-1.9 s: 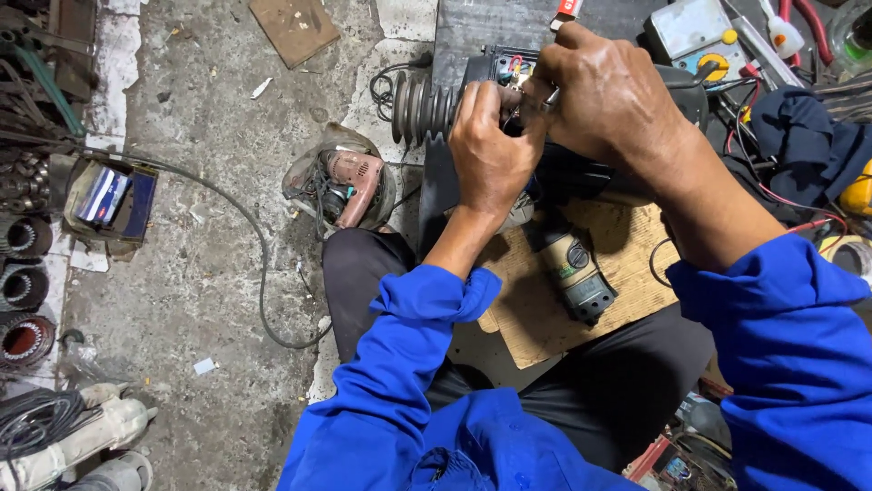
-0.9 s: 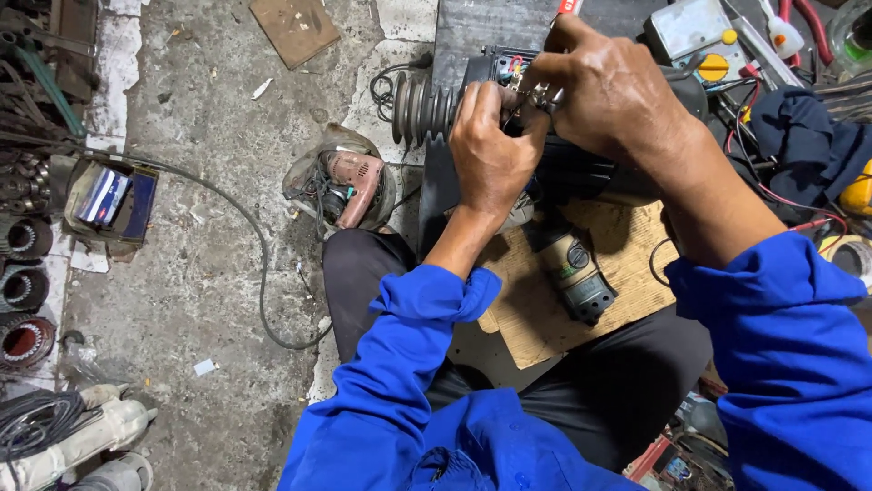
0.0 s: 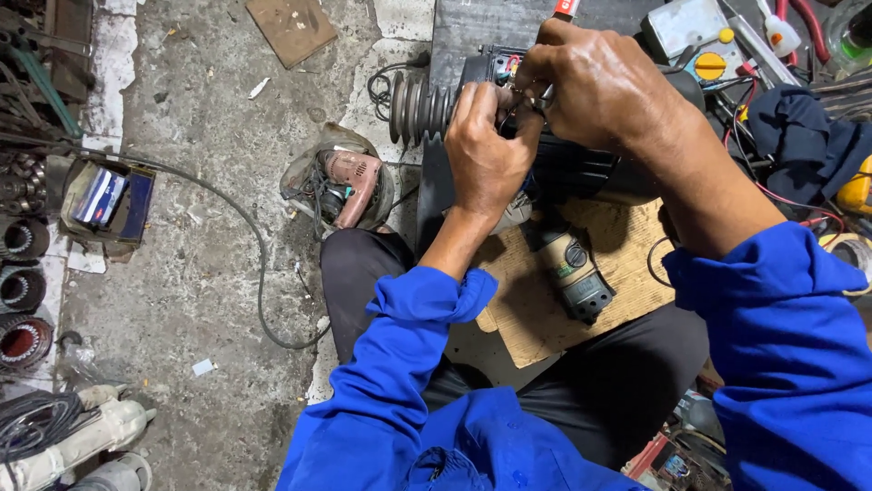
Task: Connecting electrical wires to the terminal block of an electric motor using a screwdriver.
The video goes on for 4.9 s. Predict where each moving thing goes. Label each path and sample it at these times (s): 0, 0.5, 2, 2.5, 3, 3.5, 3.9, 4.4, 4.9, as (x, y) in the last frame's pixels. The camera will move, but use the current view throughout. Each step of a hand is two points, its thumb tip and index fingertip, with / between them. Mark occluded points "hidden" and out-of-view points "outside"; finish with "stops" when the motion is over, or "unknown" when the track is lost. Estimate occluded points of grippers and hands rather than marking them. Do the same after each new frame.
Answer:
metal T-handle socket driver: (614, 69) (674, 37) (583, 83) (631, 53) (686, 19) hidden hidden hidden (683, 70)
right hand: (553, 97)/(524, 85) (561, 98)/(540, 86) (569, 86)/(533, 55) (561, 70)/(560, 29) (550, 77)/(542, 74) (549, 85)/(532, 79) (547, 74)/(532, 72) (546, 71)/(531, 66) (541, 89)/(527, 86)

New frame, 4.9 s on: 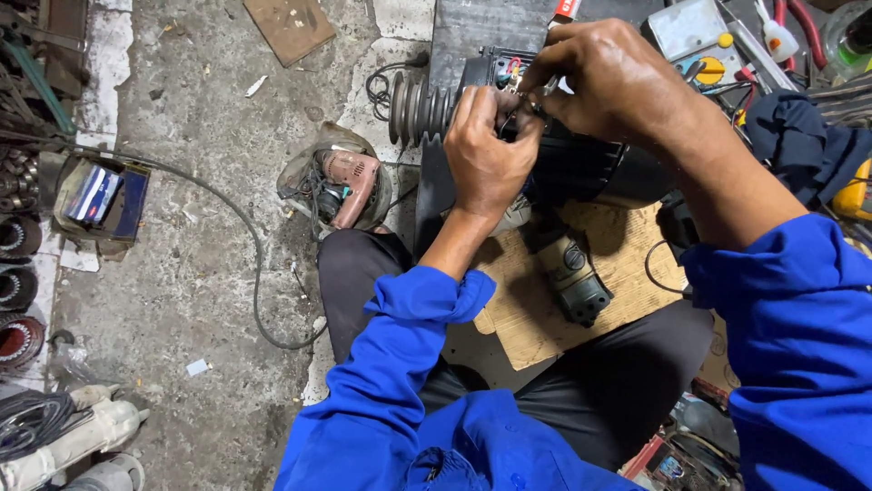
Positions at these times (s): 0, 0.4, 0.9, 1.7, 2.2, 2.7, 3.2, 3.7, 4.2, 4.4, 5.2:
metal T-handle socket driver: (685, 75) (667, 62) (571, 89) (659, 77) (650, 73) (555, 113) (566, 101) (664, 57) (652, 57) (654, 69) (659, 62)
right hand: (543, 92)/(528, 88) (562, 92)/(534, 85) (539, 90)/(538, 79) (547, 96)/(537, 82) (534, 96)/(543, 81) (541, 90)/(530, 82) (543, 91)/(536, 84) (540, 88)/(542, 80) (556, 101)/(545, 83) (551, 97)/(544, 79) (561, 93)/(538, 86)

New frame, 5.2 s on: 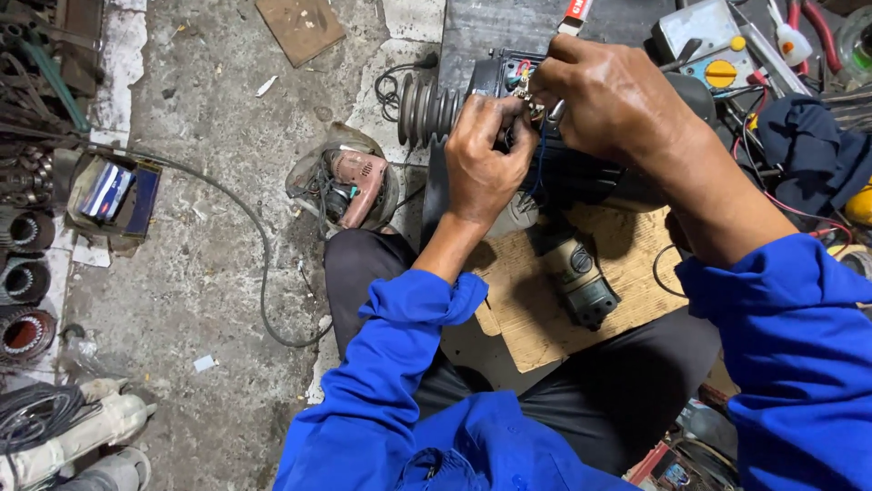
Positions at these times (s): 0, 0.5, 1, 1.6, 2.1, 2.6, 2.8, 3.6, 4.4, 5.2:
metal T-handle socket driver: (669, 67) (560, 102) (607, 66) (679, 11) (703, 15) (691, 19) (687, 20) hidden (702, 23) (668, 8)
right hand: (569, 97)/(547, 90) (571, 85)/(549, 86) (582, 87)/(579, 21) (563, 82)/(541, 81) (562, 85)/(536, 79) (564, 74)/(550, 61) (557, 79)/(540, 78) (551, 87)/(546, 87) (558, 88)/(540, 78) (559, 84)/(536, 80)

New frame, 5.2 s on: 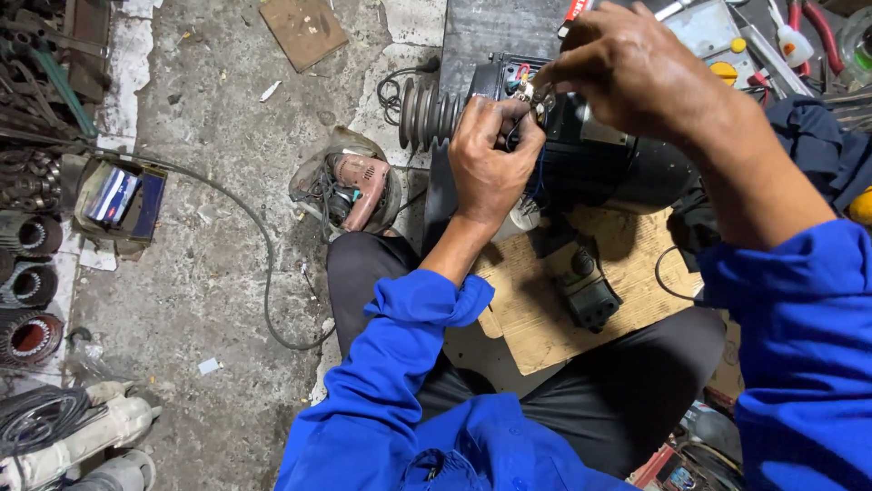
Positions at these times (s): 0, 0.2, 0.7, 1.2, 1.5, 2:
metal T-handle socket driver: (666, 12) (663, 11) (656, 9) (649, 7) (708, 35) hidden
right hand: (559, 87)/(536, 84) (553, 85)/(534, 84) (566, 87)/(541, 88) (552, 86)/(532, 86) (561, 94)/(541, 84) (556, 77)/(547, 65)

